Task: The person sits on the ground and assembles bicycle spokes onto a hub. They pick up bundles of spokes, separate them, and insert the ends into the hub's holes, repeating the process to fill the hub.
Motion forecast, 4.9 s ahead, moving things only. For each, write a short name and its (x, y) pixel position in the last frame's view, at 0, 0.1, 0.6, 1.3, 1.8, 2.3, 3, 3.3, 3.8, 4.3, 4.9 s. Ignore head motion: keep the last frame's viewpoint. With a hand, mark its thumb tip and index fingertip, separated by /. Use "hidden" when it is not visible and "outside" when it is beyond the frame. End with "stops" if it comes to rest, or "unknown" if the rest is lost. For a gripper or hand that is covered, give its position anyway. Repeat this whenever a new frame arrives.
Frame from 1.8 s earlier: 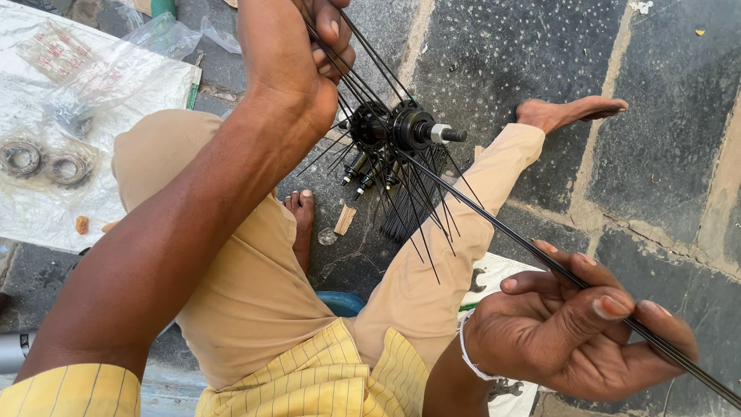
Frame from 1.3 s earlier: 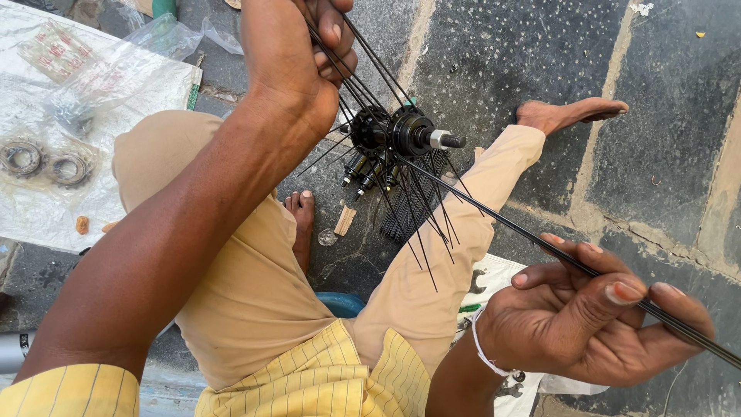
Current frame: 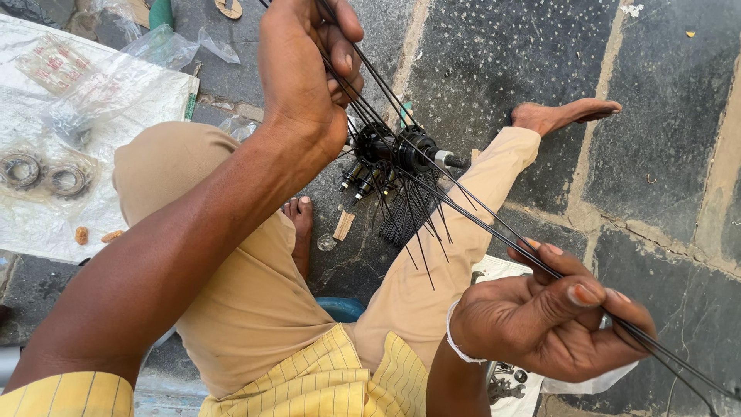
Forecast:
black bicycle hub with spokes: (394, 147) (394, 145) (393, 137) (401, 152) (400, 149) (372, 102) (398, 161) stops
small bunch of black spokes: (567, 284) (563, 284) (542, 286) (549, 204) (567, 193) hidden hidden hidden hidden hidden hidden
single black spoke: hidden hidden hidden hidden hidden hidden (587, 262) (569, 261) (564, 267) (563, 264) (487, 184)
left hand: outside/(347, 30) outside/(346, 29) outside/(345, 23) outside/(362, 42) (314, 3)/(342, 39) outside/(270, 7) outside/(386, 54) outside/(379, 51) outside/(383, 52) stops
right hand: (597, 281)/(599, 288) (597, 284)/(601, 292) (588, 303)/(593, 307) (485, 168)/(512, 168) (493, 167)/(490, 163) (433, 186)/(446, 187) (702, 307)/(678, 293) (663, 298)/(621, 282) (644, 313)/(633, 289) (653, 306)/(626, 289) (508, 218)/(523, 205)

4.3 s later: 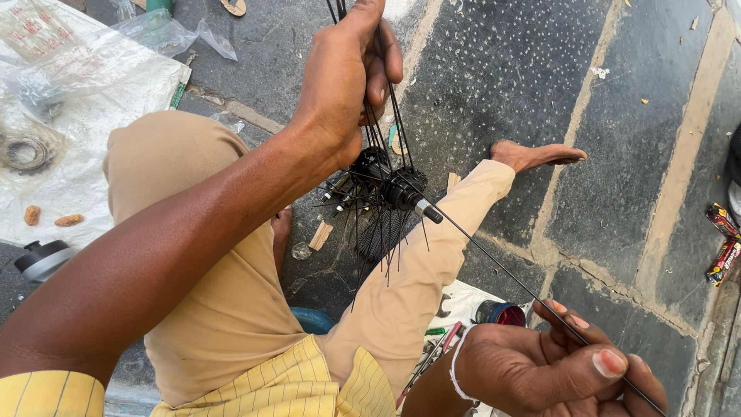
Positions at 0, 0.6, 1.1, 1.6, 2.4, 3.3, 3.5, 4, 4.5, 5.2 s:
black bicycle hub with spokes: (389, 180) (392, 183) (387, 180) (394, 183) (443, 178) (425, 170) (424, 175) (430, 175) (432, 182) (389, 142)
single black spoke: (542, 302) (478, 217) hidden hidden hidden hidden hidden hidden hidden hidden
left hand: outside/(392, 75) (365, 2)/(394, 80) (366, 4)/(391, 81) (383, 3)/(405, 89) (604, 87)/(502, 145) (499, 158)/(483, 135) (510, 165)/(497, 143) (500, 145)/(516, 91) (512, 118)/(485, 110) (523, 78)/(506, 67)
right hand: (624, 352)/(597, 332) (495, 253)/(510, 242) (418, 236)/(413, 207) (430, 243)/(419, 228) (550, 159)/(551, 148) (453, 138)/(454, 134) (528, 137)/(527, 110) (457, 162)/(459, 140) (445, 167)/(449, 151) (460, 216)/(442, 207)

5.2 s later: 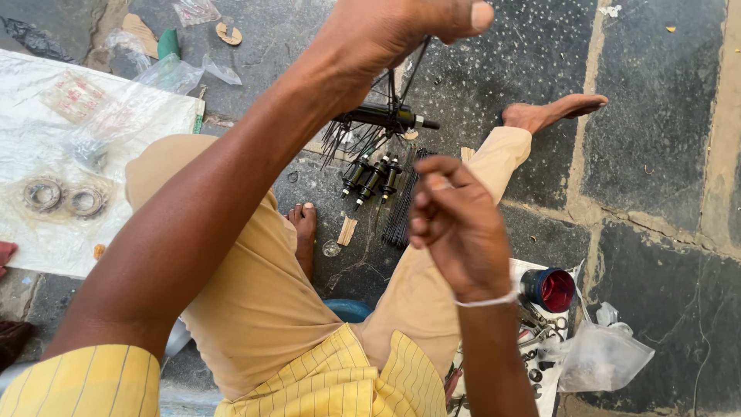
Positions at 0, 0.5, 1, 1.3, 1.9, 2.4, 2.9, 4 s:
black bicycle hub with spokes: (373, 116) (387, 131) (376, 119) (373, 115) (387, 144) (382, 153) (382, 137) (384, 148)
left hand: (477, 25)/(464, 21) (498, 43)/(477, 45) (482, 14)/(467, 34) (481, 7)/(466, 27) (503, 97)/(493, 79) (443, 19)/(421, 52) outside/(401, 42) outside/(399, 29)
right hand: (451, 169)/(433, 166) (402, 162)/(416, 139) (368, 167)/(376, 166) (375, 175)/(382, 165) (493, 110)/(479, 132) (396, 175)/(368, 198) (421, 166)/(424, 167) (414, 191)/(421, 187)

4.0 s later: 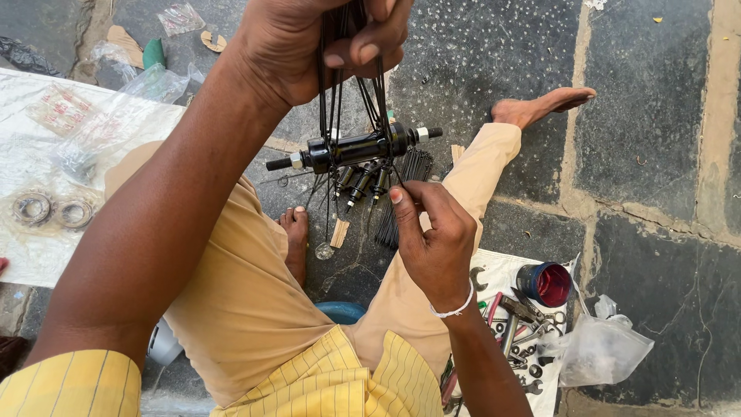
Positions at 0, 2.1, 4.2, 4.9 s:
black bicycle hub with spokes: (357, 148) (476, 68) (694, 37) (556, 137)
left hand: outside/(360, 30) outside (382, 179)/(395, 140) (536, 40)/(544, 36)
right hand: (393, 189)/(400, 186) (629, 233)/(641, 235) (733, 94)/(729, 107) (535, 179)/(538, 188)

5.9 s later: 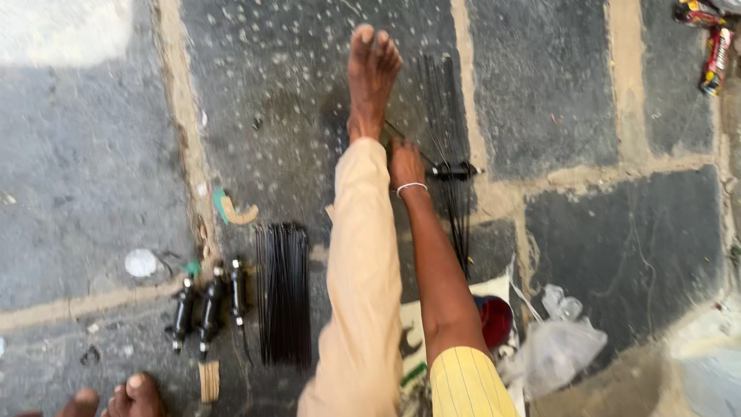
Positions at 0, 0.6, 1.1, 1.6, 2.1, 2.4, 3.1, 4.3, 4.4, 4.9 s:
black bicycle hub: (237, 290) (237, 290) (233, 283) (205, 326) (198, 361) (199, 386) (184, 350) outside outside outside
thick bundle of black spokes: hidden hidden hidden hidden hidden hidden hidden (354, 290) (377, 286) hidden
left hand: (182, 347)/(164, 320) outside/(105, 385) outside (155, 300)/(146, 301) (184, 316)/(220, 353) (187, 321)/(213, 330) (149, 323)/(174, 315) outside outside outside
right hand: (389, 141)/(389, 122) (437, 157)/(440, 148) (218, 288)/(242, 290) (227, 311)/(234, 317) (308, 276)/(278, 298) (293, 267)/(311, 265) (303, 261)/(312, 268) (346, 274)/(347, 274) (371, 269)/(366, 272) unknown

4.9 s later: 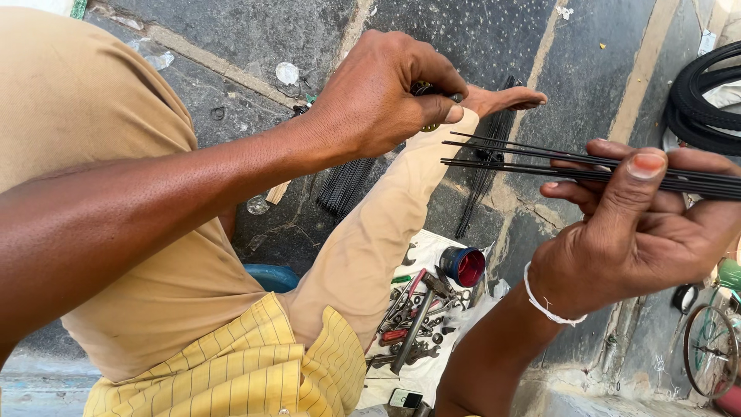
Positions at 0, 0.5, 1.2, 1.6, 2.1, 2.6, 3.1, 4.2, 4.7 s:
thick bundle of black spokes: (614, 171) (607, 134) (634, 124) (620, 118) (616, 111) (531, 94) (629, 92) (648, 112) (616, 77)
left hand: (457, 110)/(461, 89) (464, 111)/(480, 95) (472, 107)/(481, 94) (470, 107)/(477, 92) (461, 113)/(471, 96) (465, 108)/(473, 87) (461, 96)/(466, 84) (458, 91)/(467, 78) (458, 98)/(464, 89)
right hand: (644, 162)/(661, 161) (614, 114)/(633, 114) (651, 106)/(650, 98) (630, 98)/(632, 94) (595, 100)/(612, 89) (512, 98)/(522, 96) (631, 79)/(631, 70) (692, 99)/(662, 78) (640, 57)/(644, 43)

